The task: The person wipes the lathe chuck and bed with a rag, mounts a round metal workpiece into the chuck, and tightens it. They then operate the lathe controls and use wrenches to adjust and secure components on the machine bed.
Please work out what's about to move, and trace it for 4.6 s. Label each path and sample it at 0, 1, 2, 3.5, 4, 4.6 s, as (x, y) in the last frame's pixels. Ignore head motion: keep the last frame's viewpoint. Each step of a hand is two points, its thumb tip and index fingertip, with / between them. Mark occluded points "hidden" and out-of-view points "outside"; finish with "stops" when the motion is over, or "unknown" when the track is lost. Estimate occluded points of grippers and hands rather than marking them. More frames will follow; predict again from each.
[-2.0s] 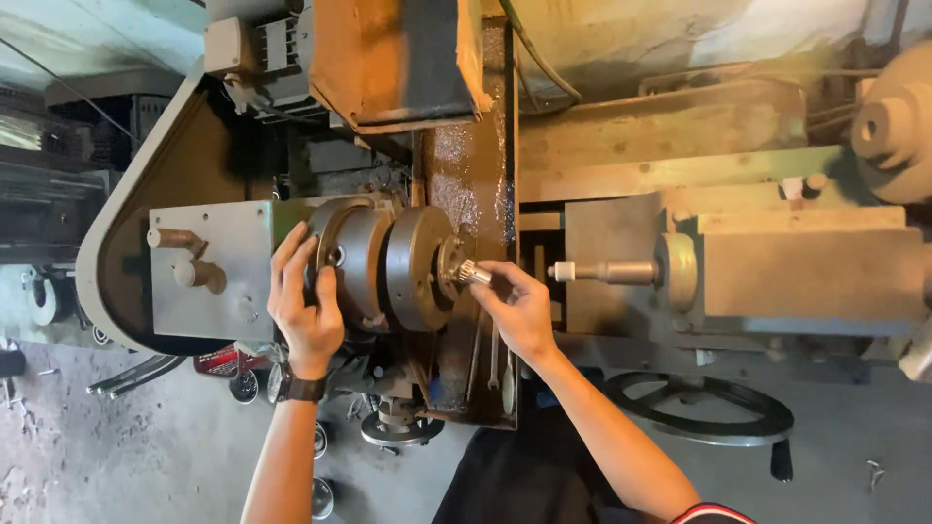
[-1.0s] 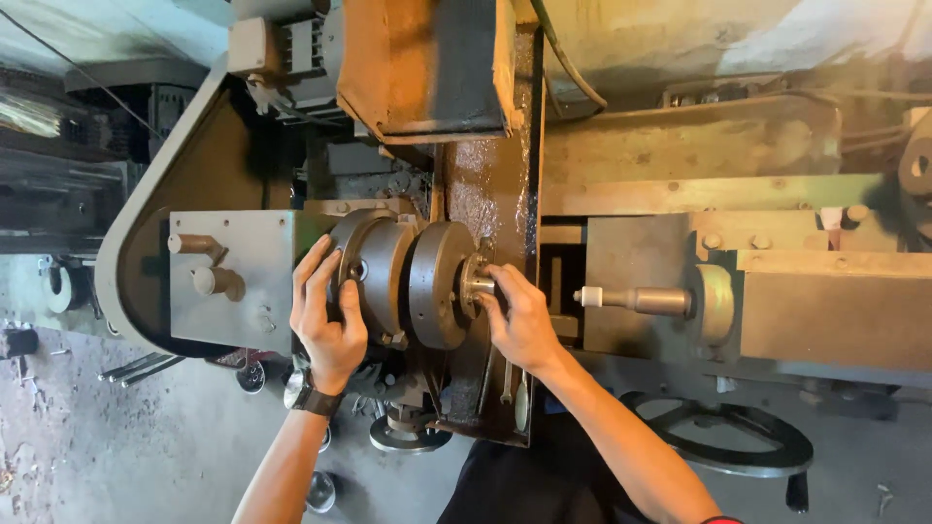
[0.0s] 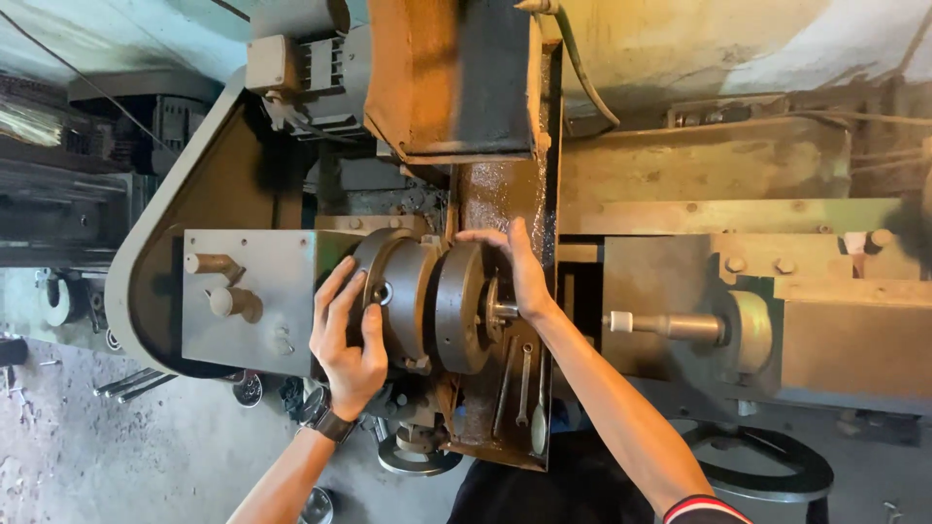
shiny cylindrical metal plug: (505, 310) (505, 310) (505, 310) (505, 310) (505, 310) (486, 365)
round steel lathe chuck: (434, 303) (409, 315) (383, 346) (430, 264) (424, 269) (380, 380)
long tool with a spoon-shaped end: (540, 410) (540, 410) (542, 365) (474, 368) (476, 420) (559, 349)
left hand: (369, 303)/(359, 273) (366, 294)/(327, 260) (376, 311)/(328, 275) (529, 271)/(529, 268) (535, 274)/(534, 274) (496, 335)/(491, 310)
right hand: (522, 220)/(460, 241) (543, 391)/(553, 368) (545, 396)/(560, 388) (465, 397)/(458, 378) (494, 454)/(465, 445) (555, 392)/(569, 375)

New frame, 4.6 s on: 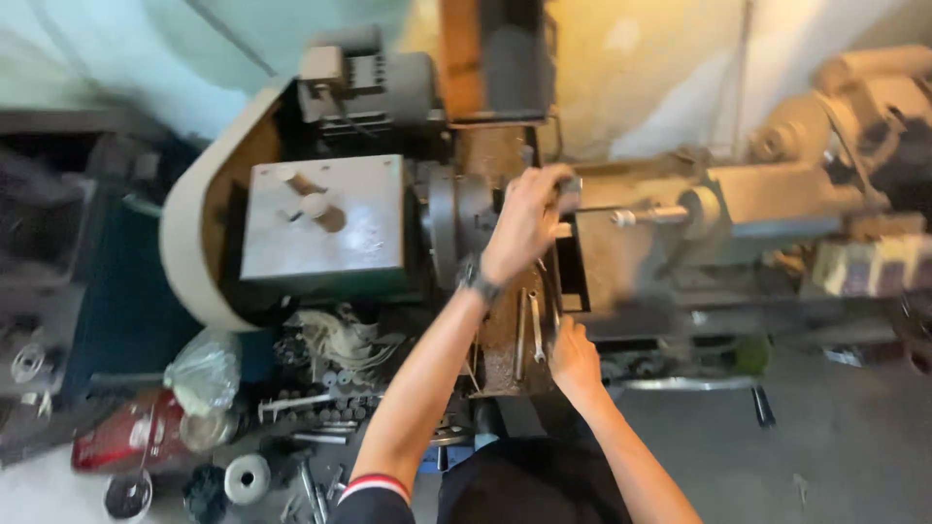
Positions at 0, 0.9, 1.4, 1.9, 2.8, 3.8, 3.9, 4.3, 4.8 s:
shiny cylindrical metal plug: (562, 218) (465, 228) (392, 235) stops
long tool with a spoon-shaped end: (553, 309) (538, 349) hidden hidden hidden hidden hidden hidden hidden
curved green chuck guard: (495, 58) (495, 58) outside (480, 72) (480, 212) (484, 192) stops
large handwheel with crank handle: (687, 381) (687, 381) (687, 381) (687, 381) (687, 381) (651, 368) (653, 377) (660, 377) (653, 385)
boxy grinding spindle head: (772, 201) (772, 201) (772, 201) (772, 201) (772, 201) (692, 201) (687, 210) (668, 205) (613, 213)
left hand: (566, 197)/(565, 173) (399, 201)/(371, 168) outside unknown
right hand: (557, 343)/(566, 325) (579, 361)/(576, 357) (577, 368)/(572, 356) (565, 367)/(557, 356) (618, 385)/(603, 379) (657, 398)/(646, 414) (616, 399)/(607, 406) (705, 392)/(701, 405) (643, 378)/(629, 371)

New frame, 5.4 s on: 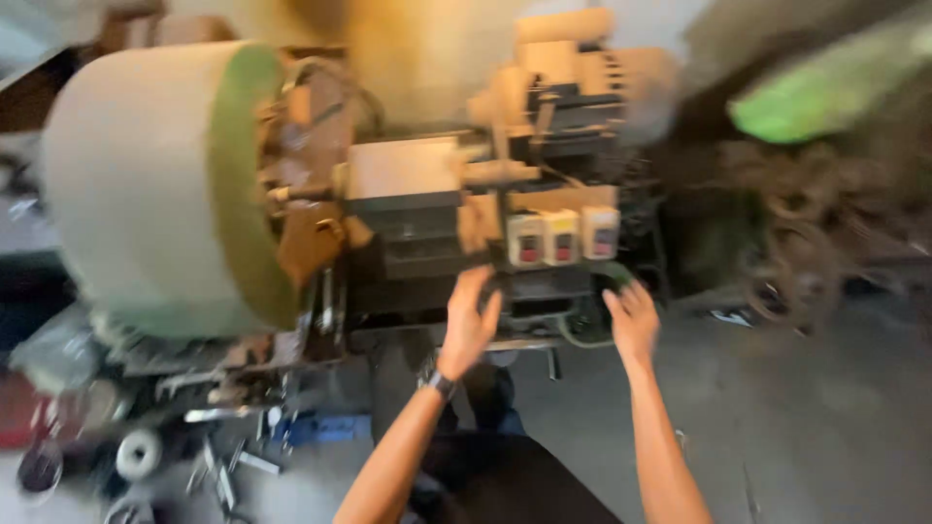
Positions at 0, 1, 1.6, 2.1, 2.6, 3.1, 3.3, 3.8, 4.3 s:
large handwheel with crank handle: (517, 344) (517, 344) (517, 344) (503, 346) (502, 340) (492, 345) (489, 349) (494, 351) (481, 355)
boxy grinding spindle head: (405, 175) (405, 175) (405, 175) (405, 172) (400, 167) (373, 175) (378, 177) (394, 171) (376, 180)
left hand: (501, 295)/(492, 268) (524, 245)/(519, 216) (501, 333)/(499, 311) (482, 368)/(477, 346) (484, 372)/(481, 351) (449, 375)/(445, 357) (471, 373)/(467, 355) (482, 381)/(482, 364) (446, 382)/(445, 367)
right hand: (607, 297)/(628, 285) (600, 238)/(608, 232) (586, 333)/(577, 347) (545, 366)/(547, 371) (524, 366)/(526, 381) (440, 372)/(432, 370) (472, 376)/(472, 384) (544, 366)/(548, 376) (444, 374)/(437, 378)

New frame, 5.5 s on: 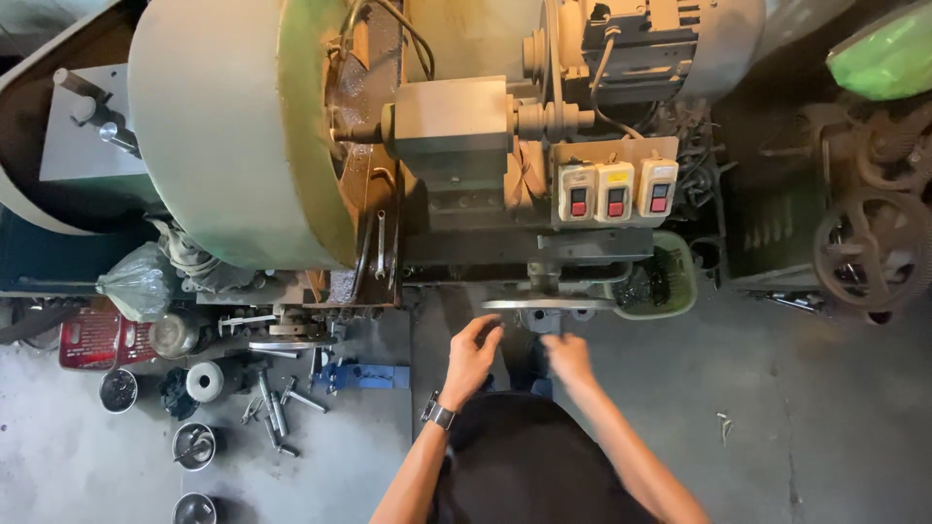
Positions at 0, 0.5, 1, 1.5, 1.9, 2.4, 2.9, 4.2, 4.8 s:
large handwheel with crank handle: (548, 303) (595, 294) (584, 293) (584, 293) (584, 293) (584, 293) (584, 293) (565, 346) (549, 319)
boxy grinding spindle head: (451, 116) (439, 121) (476, 119) (476, 119) (476, 119) (476, 119) (476, 119) (526, 140) (556, 122)
left hand: (500, 330)/(499, 316) (525, 317)/(523, 304) (567, 286)/(567, 271) (598, 258)/(607, 213) (585, 257)/(596, 209) (591, 259)/(599, 212) (537, 299)/(538, 274) (519, 325)/(521, 306) (459, 317)/(453, 293)
right hand: (546, 337)/(548, 345) (485, 339)/(481, 340) (613, 335)/(620, 334) (623, 258)/(645, 212) (620, 259)/(640, 212) (628, 259)/(639, 214) (593, 348)/(605, 342) (534, 348)/(540, 338) (593, 343)/(606, 331)

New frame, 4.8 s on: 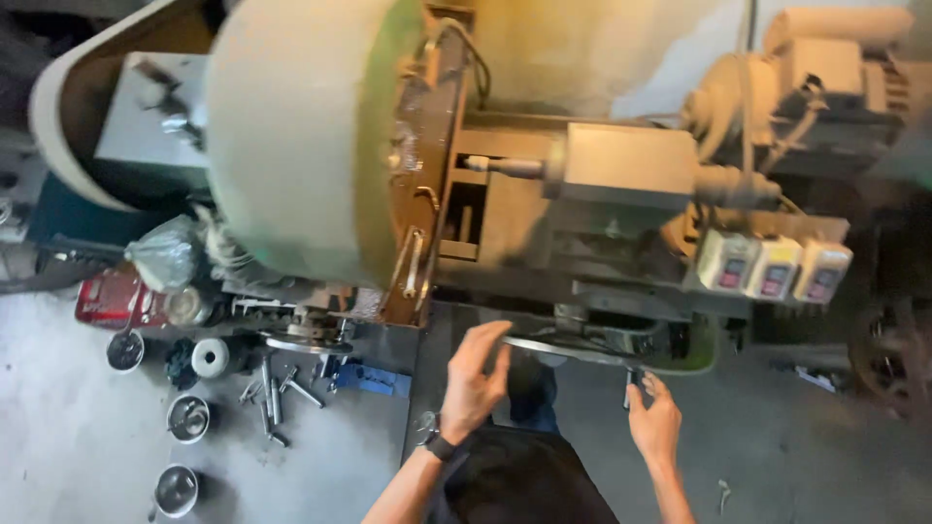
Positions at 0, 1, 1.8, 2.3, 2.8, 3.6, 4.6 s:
curved green chuck guard: (313, 138) (279, 16) outside outside stops
gray-brown cloth rag: (233, 258) (233, 258) (233, 258) (233, 258) (140, 309) (357, 343) (415, 196)
left hand: (505, 349)/(503, 325) (186, 113)/(151, 73) outside (167, 177)/(128, 158) (145, 350)/(130, 332) (336, 314)/(339, 306) (315, 88)/(301, 76)
right hand: (620, 384)/(634, 373) (372, 335)/(371, 324) (438, 277)/(434, 270) (393, 293)/(388, 286) (347, 336)/(350, 325) (452, 357)/(462, 313) (415, 211)/(438, 166)

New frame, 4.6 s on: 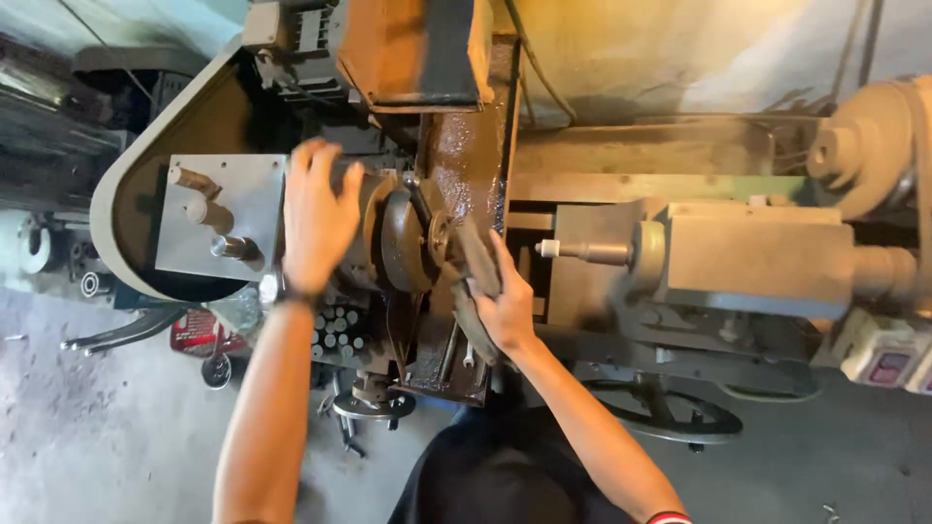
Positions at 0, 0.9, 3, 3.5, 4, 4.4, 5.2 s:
shiny cylindrical metal plug: (229, 247) (229, 247) (229, 247) (229, 247) (237, 235) (405, 390) (482, 244)
small metal gear workpiece: hidden hidden hidden outside (552, 461) (441, 385) (468, 239)
gray-brown cloth rag: (478, 284) (491, 288) (313, 322) stops
left hand: (358, 172)/(342, 159) (330, 289)/(310, 272) (491, 472)/(487, 426) (427, 411)/(417, 385) (265, 242)/(239, 227) (408, 416)/(410, 372) (342, 182)/(338, 150)
right hand: (473, 282)/(498, 233) (471, 250)/(460, 221) unknown

